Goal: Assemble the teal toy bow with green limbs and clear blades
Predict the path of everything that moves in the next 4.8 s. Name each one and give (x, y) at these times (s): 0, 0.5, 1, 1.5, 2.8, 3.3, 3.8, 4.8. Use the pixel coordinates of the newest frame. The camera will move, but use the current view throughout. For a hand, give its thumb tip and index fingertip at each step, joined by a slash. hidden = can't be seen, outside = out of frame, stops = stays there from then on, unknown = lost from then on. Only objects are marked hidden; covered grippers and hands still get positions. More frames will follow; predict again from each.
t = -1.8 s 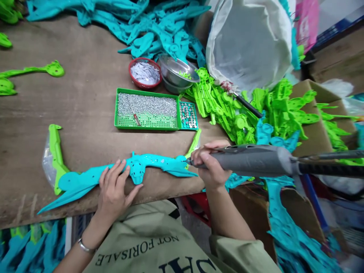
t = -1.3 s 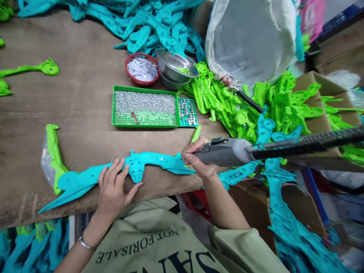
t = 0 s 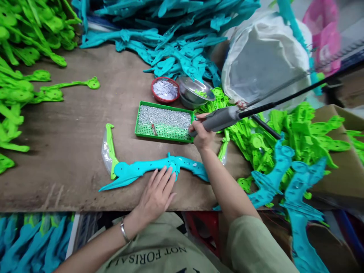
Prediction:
teal toy bow with green limbs: (171, 164) (162, 166) (161, 167) (170, 164) (169, 164) (164, 168) (164, 166) (170, 163)
gray electric screwdriver: (217, 121) (193, 149) (164, 156) (216, 118) (218, 120) (188, 134) (153, 151) (212, 117)
right hand: (193, 118)/(199, 117) (157, 153)/(162, 146) (136, 168)/(144, 162) (191, 115)/(198, 113) (191, 116)/(196, 115) unknown

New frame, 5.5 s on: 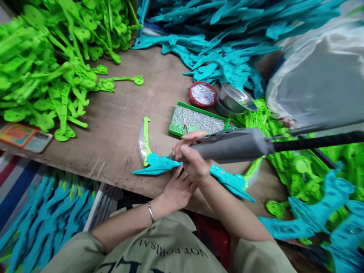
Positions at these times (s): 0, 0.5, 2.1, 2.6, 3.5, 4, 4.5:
teal toy bow with green limbs: (192, 167) (194, 166) (201, 173) (199, 169) (196, 164) (191, 155) (187, 155)
gray electric screwdriver: (230, 146) (170, 143) (252, 141) stops
right hand: (185, 145)/(187, 138) (142, 152)/(150, 151) (256, 187)/(294, 181) (272, 214)/(335, 229) (239, 192)/(238, 185) (245, 188)/(241, 181) (241, 188)/(243, 188)

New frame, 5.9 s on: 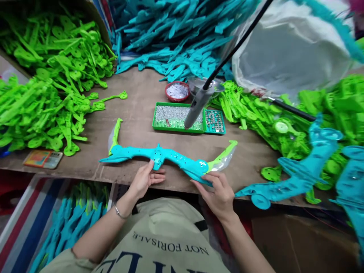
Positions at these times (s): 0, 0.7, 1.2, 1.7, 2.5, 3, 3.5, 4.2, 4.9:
teal toy bow with green limbs: (158, 155) (159, 153) (153, 150) (157, 150) (156, 156) (158, 160) (157, 162) (160, 160) (160, 159)
left hand: (154, 156)/(159, 165) (158, 161)/(157, 168) (156, 152)/(157, 153) (160, 154)/(161, 151) (207, 171)/(207, 165) (212, 174)/(205, 174) (232, 183)/(225, 178) (236, 181)/(224, 184) (213, 182)/(218, 159)

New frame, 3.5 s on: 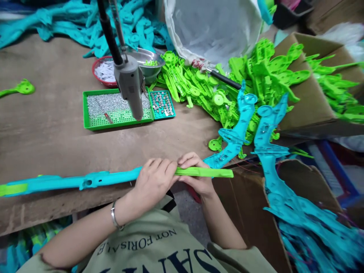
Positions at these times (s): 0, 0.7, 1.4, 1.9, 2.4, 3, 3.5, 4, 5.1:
teal toy bow with green limbs: (93, 180) (94, 179) (92, 177) (101, 179) (113, 172) (129, 152) (129, 155) (126, 155) (119, 154)
left hand: (179, 173)/(173, 169) (181, 170)/(174, 175) (155, 186)/(153, 161) (119, 179)/(119, 172) (126, 170)/(125, 167) (49, 186)/outside (61, 181)/(60, 169) (56, 182)/(51, 166) (8, 186)/(10, 181)
right hand: (178, 177)/(179, 168) (194, 172)/(194, 167) (196, 161)/(202, 149) (133, 186)/(130, 166) (135, 173)/(126, 167) (151, 150)/(144, 142) (69, 176)/(59, 164) (68, 174)/(67, 168) (39, 179)/(46, 174)

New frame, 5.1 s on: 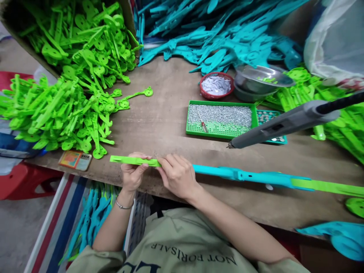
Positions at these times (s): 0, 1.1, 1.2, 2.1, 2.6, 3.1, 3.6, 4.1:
teal toy bow with green limbs: (242, 175) (222, 171) (219, 173) (197, 173) (197, 177) (197, 174) (191, 168) (188, 174)
left hand: (146, 164)/(145, 159) (158, 157)/(153, 153) (159, 159)/(154, 155) (159, 168)/(160, 167) (158, 170)/(161, 167) (154, 164)/(156, 162) (152, 175)/(158, 179) (249, 214)/(236, 212)
right hand: (158, 165)/(158, 162) (247, 181)/(237, 161) (244, 180)/(234, 163) (201, 170)/(193, 157) (129, 157)/(132, 148) (143, 156)/(143, 149) (276, 209)/(252, 188) (263, 216)/(243, 201)

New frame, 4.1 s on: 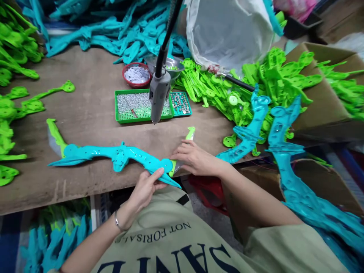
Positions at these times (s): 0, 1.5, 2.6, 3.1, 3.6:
teal toy bow with green limbs: (121, 155) (139, 147) (135, 136) (134, 148) (132, 147)
left hand: (165, 167)/(164, 170) (121, 154)/(116, 139) (95, 150)/(98, 131) (101, 161)/(100, 141) (106, 151)/(108, 148)
right hand: (179, 165)/(168, 161) (171, 150)/(168, 139) (176, 136)/(173, 134) (175, 153)/(177, 152) (197, 147)/(216, 134)

